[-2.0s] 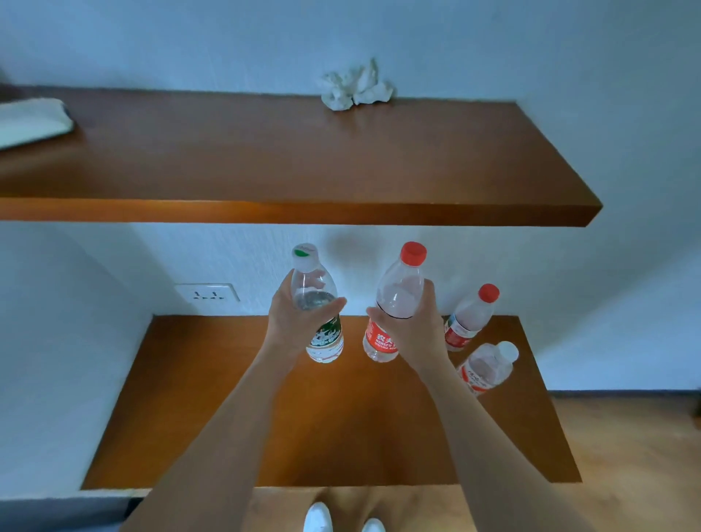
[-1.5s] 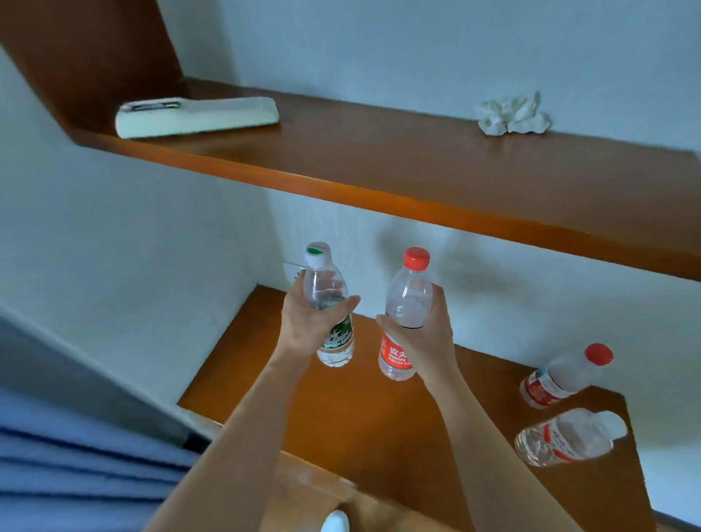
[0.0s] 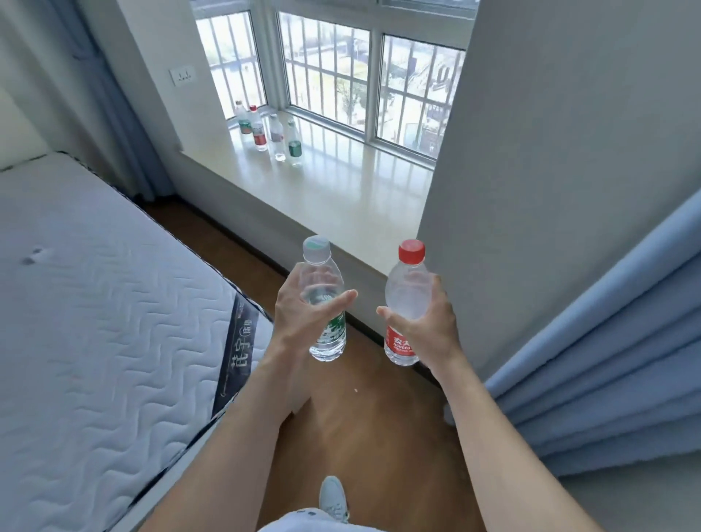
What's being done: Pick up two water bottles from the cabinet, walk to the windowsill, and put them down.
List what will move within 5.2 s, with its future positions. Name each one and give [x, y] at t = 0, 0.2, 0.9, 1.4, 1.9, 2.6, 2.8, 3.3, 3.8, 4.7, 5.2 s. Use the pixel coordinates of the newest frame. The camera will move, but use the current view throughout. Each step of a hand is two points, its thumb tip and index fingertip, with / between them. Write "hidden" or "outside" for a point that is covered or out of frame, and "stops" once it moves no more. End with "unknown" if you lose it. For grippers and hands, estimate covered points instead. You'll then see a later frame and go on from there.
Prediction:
green-label water bottle: [323, 301] [289, 255] [262, 167] [254, 128] [206, 113] [154, 80] [149, 73] [161, 56] [194, 68] [221, 118] [222, 121]
red-cap water bottle: [406, 304] [362, 254] [311, 168] [296, 124] [244, 109] [186, 84] [180, 76] [190, 62] [223, 76] [237, 125] [237, 130]
left hand: [355, 296]/[331, 276] [321, 257]/[298, 242] [281, 175]/[261, 167] [265, 140]/[247, 135] [218, 122]/[201, 121] [171, 93]/[157, 91] [166, 86]/[153, 83] [176, 70]/[167, 68] [206, 80]/[204, 76] [229, 126]/[229, 126] [229, 130]/[229, 128]
right hand: [379, 312]/[405, 282] [339, 265]/[365, 239] [296, 186]/[311, 166] [285, 141]/[292, 129] [236, 125]/[242, 114] [182, 99]/[190, 91] [177, 92]/[183, 82] [187, 76]/[196, 69] [220, 89]/[232, 85] [232, 132]/[247, 134] [232, 139]/[246, 137]

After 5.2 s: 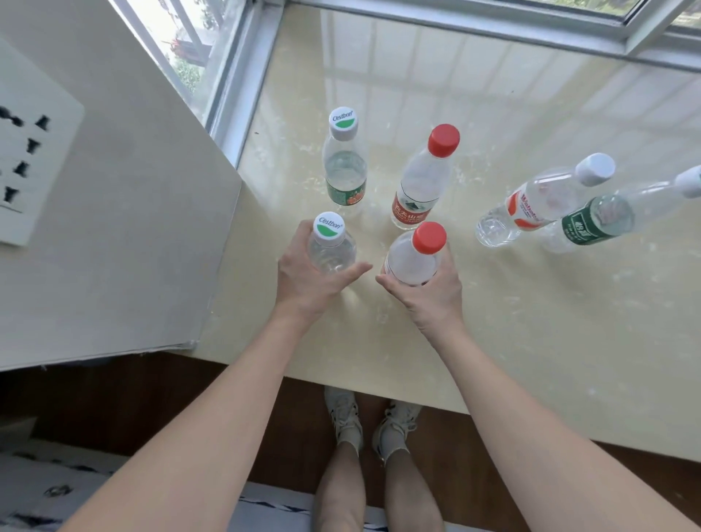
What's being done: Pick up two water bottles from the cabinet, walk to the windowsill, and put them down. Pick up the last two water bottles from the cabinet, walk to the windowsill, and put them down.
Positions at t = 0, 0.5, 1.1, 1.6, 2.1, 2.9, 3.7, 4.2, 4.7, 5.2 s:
left hand: [372, 264]/[335, 233] [355, 280]/[330, 237] [284, 271]/[291, 206] [366, 16]/outside unknown
right hand: [377, 277]/[413, 242] [377, 283]/[412, 254] [448, 307]/[452, 237] [601, 22]/outside unknown

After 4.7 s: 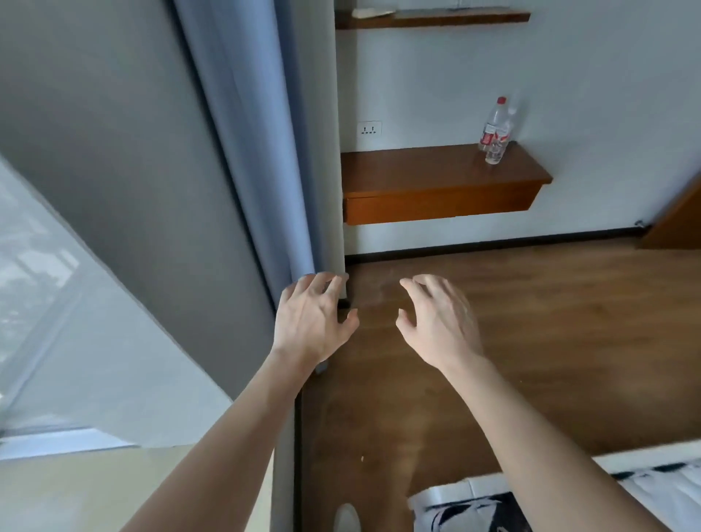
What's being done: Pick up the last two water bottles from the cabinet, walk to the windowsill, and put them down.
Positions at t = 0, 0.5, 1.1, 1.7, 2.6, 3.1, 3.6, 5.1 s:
white-cap clear water bottle: [499, 138] [499, 138] [499, 138] [499, 138] [499, 138] [500, 138] [496, 127] [477, 139]
left hand: [353, 311]/[339, 282] [409, 238]/[402, 216] [488, 171]/[482, 158] [511, 139]/[503, 128] [515, 128]/[496, 117] [515, 135]/[498, 126] [511, 118]/[495, 117] [489, 121]/[478, 125]
right hand: [407, 315]/[410, 289] [447, 253]/[454, 234] [518, 179]/[525, 167] [541, 146]/[549, 137] [525, 125]/[523, 120] [494, 130]/[493, 125] [487, 119]/[487, 123] [483, 130]/[470, 117]

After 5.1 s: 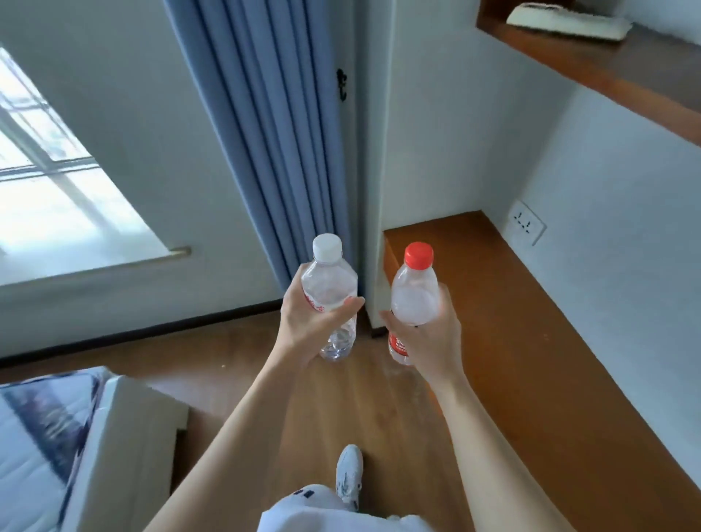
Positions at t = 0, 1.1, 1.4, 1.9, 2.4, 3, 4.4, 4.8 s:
white-cap clear water bottle: [332, 297] [41, 249] [8, 239] outside outside outside outside outside
red-cap water bottle: [413, 305] [109, 223] [70, 212] outside outside outside outside outside
left hand: [360, 301]/[337, 279] [62, 237]/[22, 228] [27, 226]/outside outside outside outside outside outside
right hand: [384, 316]/[413, 286] [91, 242]/[112, 216] [48, 231]/[72, 203] outside outside outside outside outside

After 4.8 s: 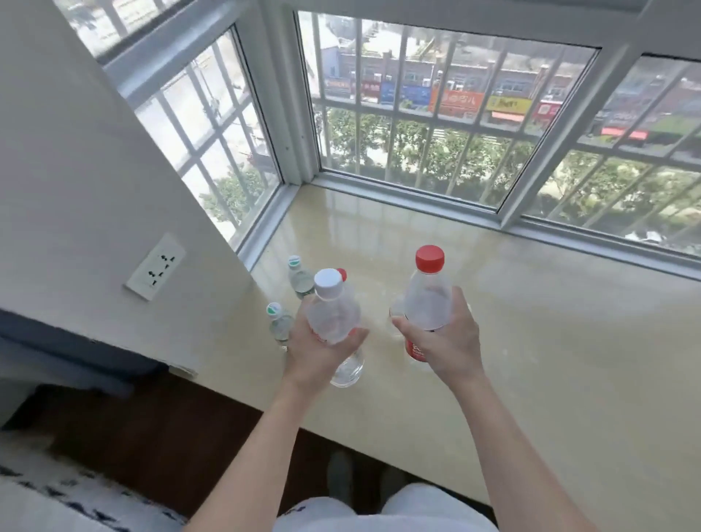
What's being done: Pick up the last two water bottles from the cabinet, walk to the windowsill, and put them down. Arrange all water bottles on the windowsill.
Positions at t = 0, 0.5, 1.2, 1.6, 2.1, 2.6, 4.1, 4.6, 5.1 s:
white-cap clear water bottle: [336, 326] [392, 349] stops
red-cap water bottle: [426, 304] [461, 363] [448, 366] [445, 370] stops
left hand: [366, 334]/[340, 308] [412, 369]/[398, 339] [409, 367]/[395, 342] [406, 378]/[390, 342] [402, 366]/[394, 339] [395, 367]/[397, 341] [275, 414]/[279, 374] [265, 345]/[266, 305] [275, 330]/[280, 308]
right hand: [398, 324]/[428, 305] [430, 368]/[463, 353] [420, 371]/[450, 361] [417, 380]/[450, 361] [434, 388]/[456, 354] [431, 378]/[447, 355] [382, 435]/[396, 403] [315, 354]/[334, 319] [312, 346]/[327, 323]

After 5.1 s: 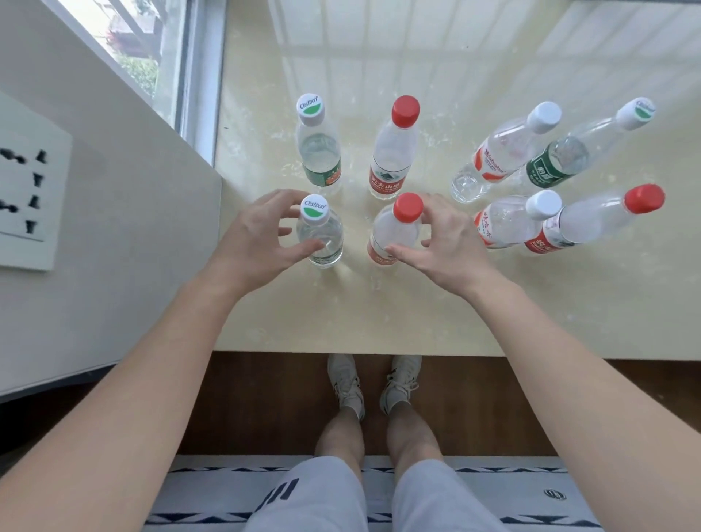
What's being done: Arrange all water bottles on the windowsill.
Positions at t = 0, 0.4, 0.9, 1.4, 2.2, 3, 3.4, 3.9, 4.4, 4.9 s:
green-label water bottle: [319, 147] [319, 147] [319, 147] [319, 147] [319, 147] [317, 144] [316, 142] [319, 142] [319, 140] [328, 117]
red-cap water bottle: [393, 150] [393, 150] [393, 150] [393, 150] [393, 150] [393, 146] [392, 145] [390, 143] [388, 141] [402, 121]
left hand: [322, 243]/[314, 203] [330, 244]/[321, 204] [334, 248]/[327, 204] [334, 246]/[329, 201] [272, 227]/[261, 186] [320, 142]/[310, 114] [323, 142]/[319, 111] [328, 142]/[318, 111] [327, 149]/[315, 111] [321, 104]/[296, 23]
right hand: [388, 249]/[399, 205] [394, 250]/[405, 209] [393, 256]/[402, 216] [389, 252]/[401, 210] [439, 232]/[437, 174] [376, 155]/[397, 122] [379, 156]/[394, 121] [379, 156]/[394, 122] [377, 155]/[393, 120] [487, 138]/[494, 78]

